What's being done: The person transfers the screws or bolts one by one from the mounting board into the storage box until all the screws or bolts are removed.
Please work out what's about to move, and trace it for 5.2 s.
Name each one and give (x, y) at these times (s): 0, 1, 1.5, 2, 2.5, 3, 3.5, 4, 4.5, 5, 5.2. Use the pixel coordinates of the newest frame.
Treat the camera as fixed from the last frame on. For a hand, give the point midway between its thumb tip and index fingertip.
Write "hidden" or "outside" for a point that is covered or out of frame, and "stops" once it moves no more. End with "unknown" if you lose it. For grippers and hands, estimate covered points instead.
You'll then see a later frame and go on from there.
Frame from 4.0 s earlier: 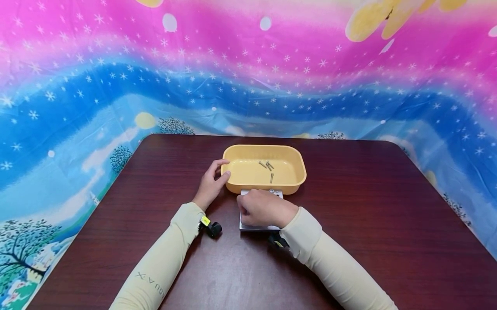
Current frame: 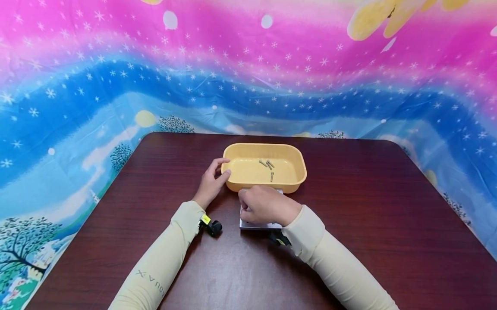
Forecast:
silver screw: hidden hidden hidden hidden hidden (246, 206) (246, 203) (252, 194) (257, 186) (262, 177) (265, 174)
right hand: (249, 212) (248, 211) (248, 210) (249, 210) (248, 209) (248, 209) (249, 206) (253, 195) (257, 187) (262, 180) (266, 177)

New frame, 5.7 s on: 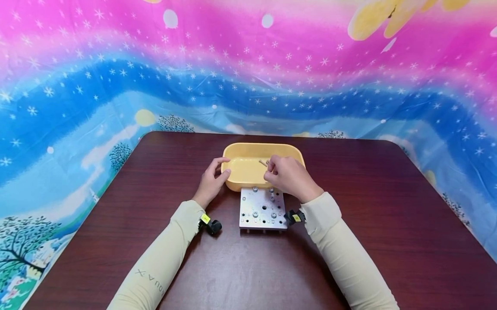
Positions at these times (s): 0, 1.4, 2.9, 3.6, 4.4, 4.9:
silver screw: (272, 171) (275, 179) (268, 180) stops
right hand: (272, 174) (281, 174) (279, 175) (278, 172) (266, 179) (258, 185)

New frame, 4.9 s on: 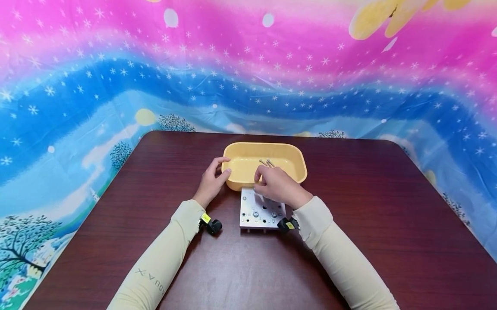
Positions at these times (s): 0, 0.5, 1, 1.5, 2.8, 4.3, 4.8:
right hand: (258, 185) (252, 193) (248, 198) stops

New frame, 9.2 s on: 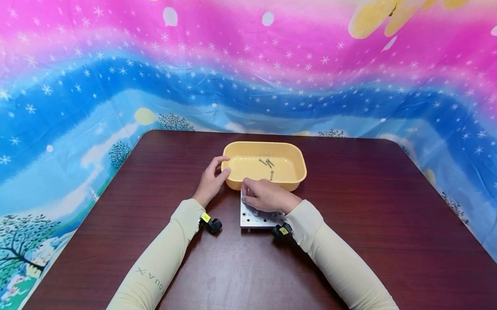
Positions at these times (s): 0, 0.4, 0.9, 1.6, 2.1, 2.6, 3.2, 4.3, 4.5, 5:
silver screw: (245, 195) (245, 194) (246, 194) (245, 195) (245, 194) (253, 184) (271, 167) (279, 170) (278, 170) (276, 176)
right hand: (246, 198) (246, 196) (247, 196) (246, 196) (247, 195) (254, 185) (273, 166) (281, 166) stops

